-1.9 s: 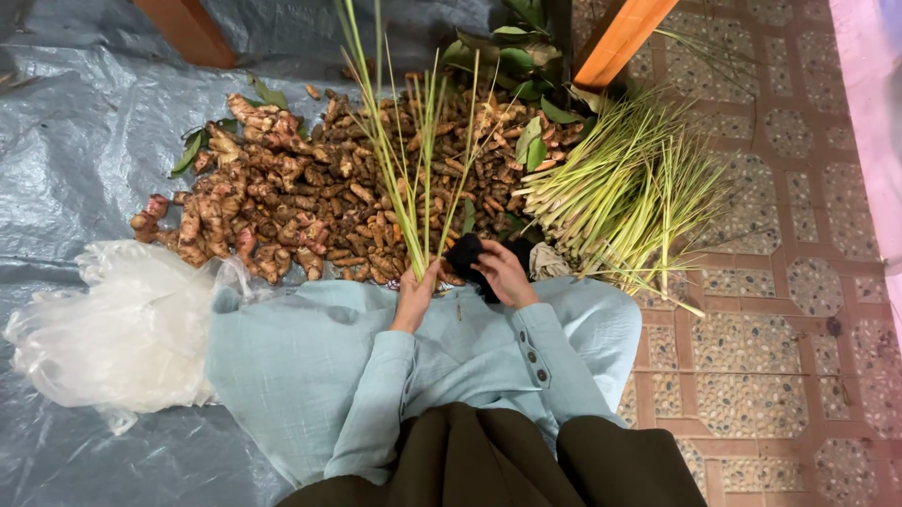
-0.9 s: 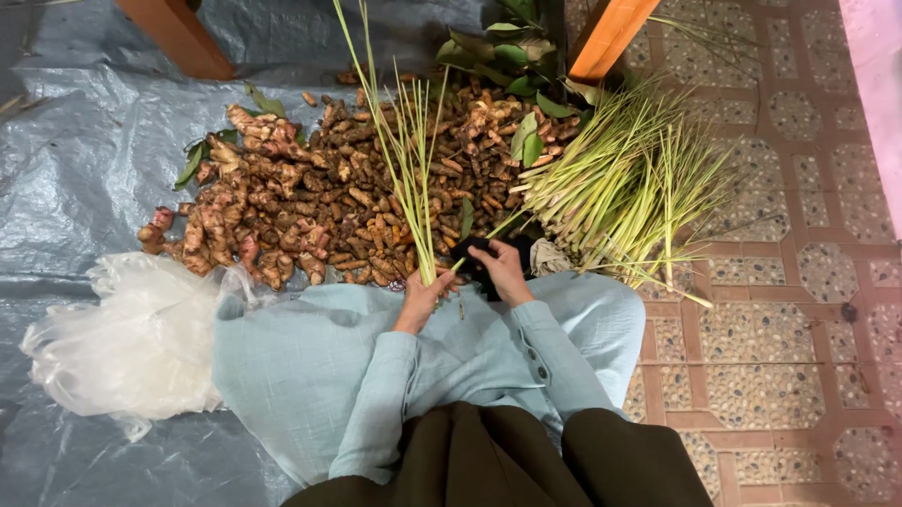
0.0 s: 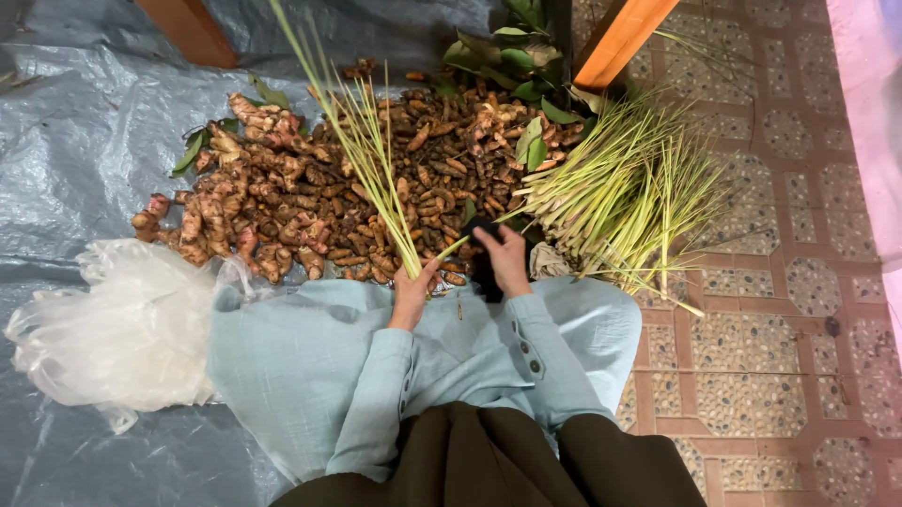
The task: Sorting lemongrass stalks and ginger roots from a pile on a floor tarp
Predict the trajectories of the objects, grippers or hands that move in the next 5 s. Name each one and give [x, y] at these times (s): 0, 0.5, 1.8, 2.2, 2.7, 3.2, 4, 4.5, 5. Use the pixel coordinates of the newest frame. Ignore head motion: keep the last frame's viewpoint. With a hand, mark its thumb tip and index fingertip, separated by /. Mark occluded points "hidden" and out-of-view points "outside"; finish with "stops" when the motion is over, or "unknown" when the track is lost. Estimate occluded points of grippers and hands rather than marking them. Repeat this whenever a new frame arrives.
bunch of lemongrass stalks: [378, 183] [385, 183] [415, 182] [460, 180] [435, 184] [436, 185] [425, 185] [397, 189] [397, 186]
black cloth: [482, 251] [446, 261] [455, 255] [481, 248] [522, 253] [517, 255] [465, 284] [469, 273] [446, 273]
single lemongrass stalk: hidden hidden hidden hidden hidden hidden [460, 166] [441, 176] [464, 165]
left hand: [437, 258]/[433, 259] [430, 255]/[431, 262] [442, 267]/[440, 277] [456, 272]/[446, 281] [447, 266]/[444, 269] [448, 268]/[445, 270] [451, 269]/[442, 265] [442, 264]/[433, 259] [444, 262]/[440, 255]
right hand: [470, 228]/[479, 222] [442, 254]/[462, 244] [435, 254]/[458, 274] [474, 226]/[473, 232] [552, 214]/[563, 218] [542, 220]/[557, 233] [446, 275]/[446, 273] [477, 246]/[477, 233] [437, 272]/[438, 267]

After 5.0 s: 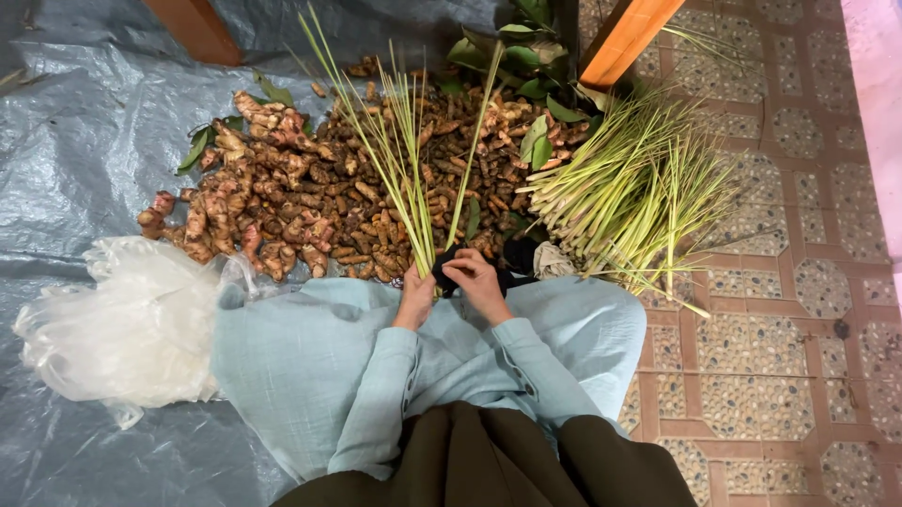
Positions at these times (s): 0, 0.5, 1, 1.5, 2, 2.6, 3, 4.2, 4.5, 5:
bunch of lemongrass stalks: [402, 183] [419, 182] [426, 184] [423, 183] [420, 181] [425, 183] [431, 182] [400, 182] stops
black cloth: [450, 270] [457, 267] [478, 249] [486, 242] [462, 255] [459, 260] [477, 260] [456, 263] [461, 257] [494, 238]
single lemongrass stalk: [469, 162] [495, 169] [516, 176] [526, 171] [517, 167] [517, 167] [522, 180] [520, 170] [520, 166] [530, 176]
left hand: [449, 259]/[444, 252] [451, 268]/[444, 271] [466, 264]/[455, 268] [460, 266]/[450, 264] [450, 262]/[442, 267] [450, 271]/[443, 270] [460, 268]/[455, 267] [442, 264]/[440, 262] [447, 258]/[445, 261] [447, 259]/[445, 263]
right hand: [441, 269]/[442, 264] [450, 266]/[458, 259] [466, 227]/[473, 229] [479, 214]/[486, 215] [460, 256]/[464, 252] [447, 259]/[450, 253] [459, 238]/[467, 239] [443, 259]/[449, 253] [452, 240]/[459, 238] [496, 193]/[506, 203]

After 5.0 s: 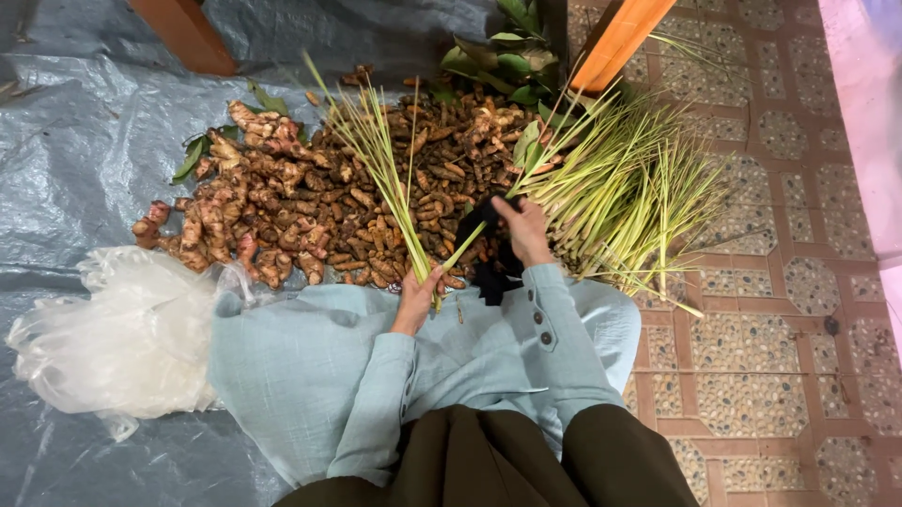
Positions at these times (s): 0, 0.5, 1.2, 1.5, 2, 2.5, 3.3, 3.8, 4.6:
bunch of lemongrass stalks: [390, 189] [386, 189] [382, 191] [386, 188] [392, 190] [391, 191] [454, 191] [458, 194] [428, 182]
black cloth: [488, 242] [449, 265] [446, 274] [450, 270] [453, 272] [458, 259] [492, 253] [501, 246] [517, 242]
left hand: [442, 264]/[440, 268] [435, 262]/[432, 266] [433, 252]/[427, 261] [432, 255]/[428, 263] [429, 253]/[429, 258] [430, 255]/[428, 264] [455, 267]/[455, 290] [470, 280]/[453, 286] [454, 268]/[444, 276]
right hand: [488, 197]/[499, 207] [429, 255]/[450, 245] [450, 275]/[450, 270] [454, 265]/[466, 264] [431, 286]/[441, 269] [452, 253]/[468, 240] [489, 224]/[495, 227] [503, 204]/[508, 210] [536, 189]/[556, 205]

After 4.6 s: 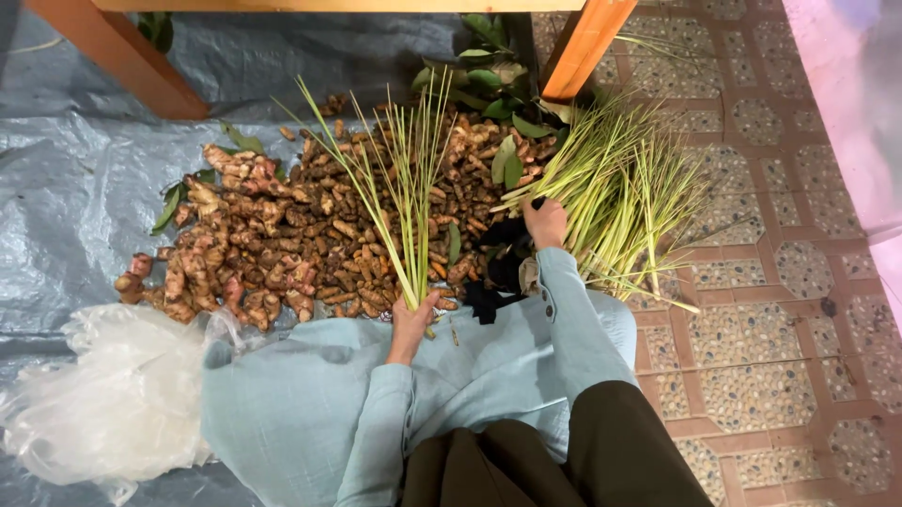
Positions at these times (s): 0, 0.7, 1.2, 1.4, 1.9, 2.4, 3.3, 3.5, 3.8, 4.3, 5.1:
bunch of lemongrass stalks: [404, 208] [395, 214] [385, 223] [384, 221] [415, 219] [416, 228] [447, 260] [446, 260] [444, 248] [430, 217] [589, 144]
black cloth: [502, 256] [455, 289] [464, 278] [444, 283] [451, 295] [456, 307] [488, 301] [476, 303] [478, 320] [479, 302] [479, 278]
single lemongrass stalk: hidden [471, 196] [476, 210] [471, 208] [480, 215] [479, 228] [486, 252] hidden hidden hidden hidden
left hand: [439, 291]/[430, 300] [443, 287]/[430, 290] [439, 287]/[432, 289] [430, 288]/[426, 291] [444, 301]/[435, 305] [448, 320]/[437, 323] [470, 356]/[458, 356] [475, 358]/[460, 354] [467, 345]/[455, 345] [457, 306]/[448, 315] [399, 248]/[461, 233]
right hand: [515, 203]/[536, 216] [430, 283]/[440, 281] [468, 273]/[467, 254] [450, 280]/[437, 276] [433, 297]/[439, 285] [438, 321]/[441, 321] [466, 283]/[471, 277] [454, 295]/[459, 297] [459, 315]/[470, 293] [483, 284]/[497, 274] [489, 185]/[500, 170]

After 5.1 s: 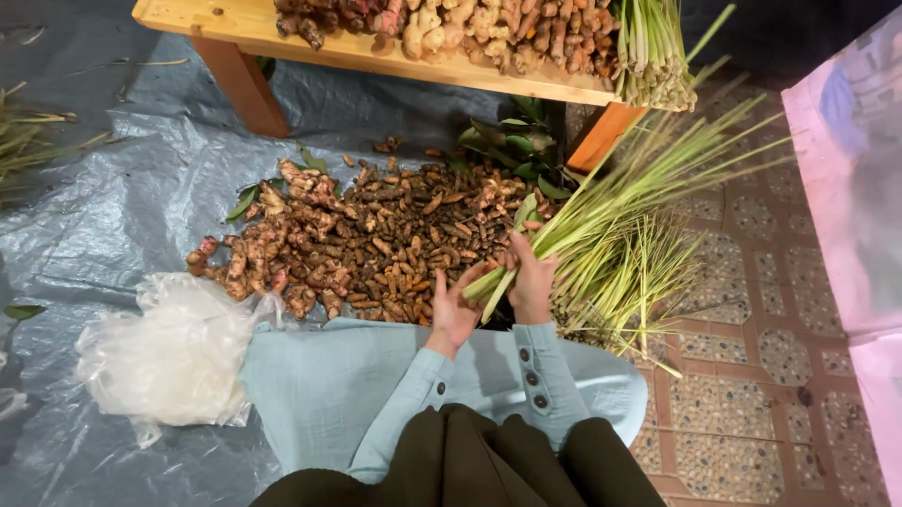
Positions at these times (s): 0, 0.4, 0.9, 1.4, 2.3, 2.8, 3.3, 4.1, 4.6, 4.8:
bunch of lemongrass stalks: [592, 214] [609, 215] [569, 183] [569, 153] outside [658, 2] outside [668, 84] stops
black cloth: [499, 313] [499, 313] [499, 313] [499, 313] [499, 313] [499, 313] [499, 313] [491, 303] [539, 290] [536, 299]
left hand: [434, 267]/[484, 265] [498, 280]/[469, 247] [505, 303]/[501, 288] [514, 276]/[519, 253] [557, 202]/[569, 152] [536, 201]/[546, 168] [533, 217]/[548, 185] [480, 290]/[486, 261] [486, 303]/[493, 274] [493, 304]/[500, 277]
right hand: [513, 231]/[523, 222] [516, 234]/[529, 235] [498, 236]/[502, 234] [493, 257]/[508, 232] [675, 14]/[683, 22] [650, 22]/[661, 23] [640, 23]/[665, 11] [461, 317]/[477, 305] [545, 271]/[554, 270] [571, 271]/[587, 273]

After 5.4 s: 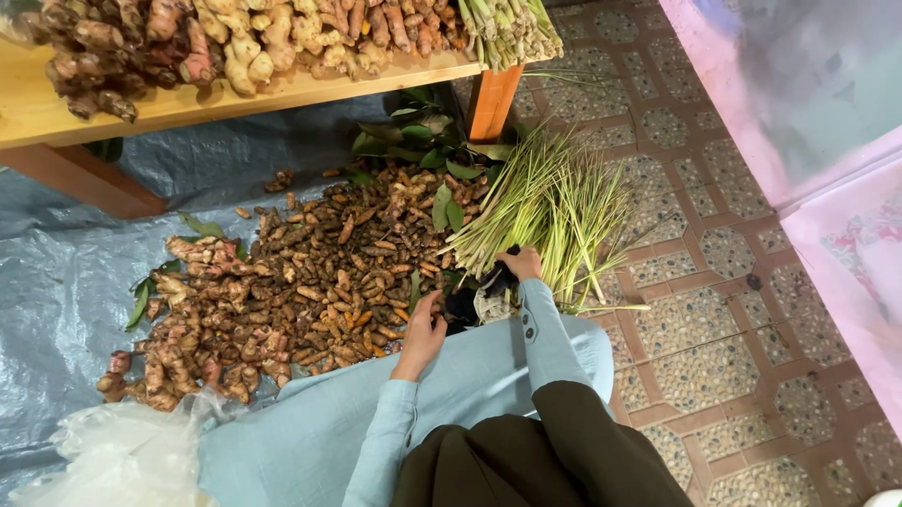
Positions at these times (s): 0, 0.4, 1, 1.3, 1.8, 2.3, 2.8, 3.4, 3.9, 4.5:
black cloth: [479, 287] [473, 290] [471, 323] [465, 313] [427, 317] [454, 270] [414, 311] [436, 277] [395, 330] [456, 308]
single lemongrass stalk: hidden [499, 232] [491, 257] [485, 255] [460, 259] [461, 250] [437, 230] [456, 250] [418, 219] [404, 229]
left hand: [442, 322]/[442, 291] [449, 317]/[438, 294] [461, 312]/[464, 310] [455, 317]/[460, 312] [425, 329]/[413, 306] [414, 324]/[420, 309] [405, 312]/[417, 305] [412, 314]/[423, 312] [378, 301]/[395, 291] [407, 311]/[416, 306]
right hand: [493, 255]/[518, 257] [474, 259]/[489, 267] [467, 308]/[486, 297] [475, 281]/[481, 285] [414, 310]/[434, 302] [454, 253]/[458, 254] [424, 292]/[430, 286] [449, 245]/[456, 254] [389, 322]/[405, 328] [472, 270]/[484, 286]

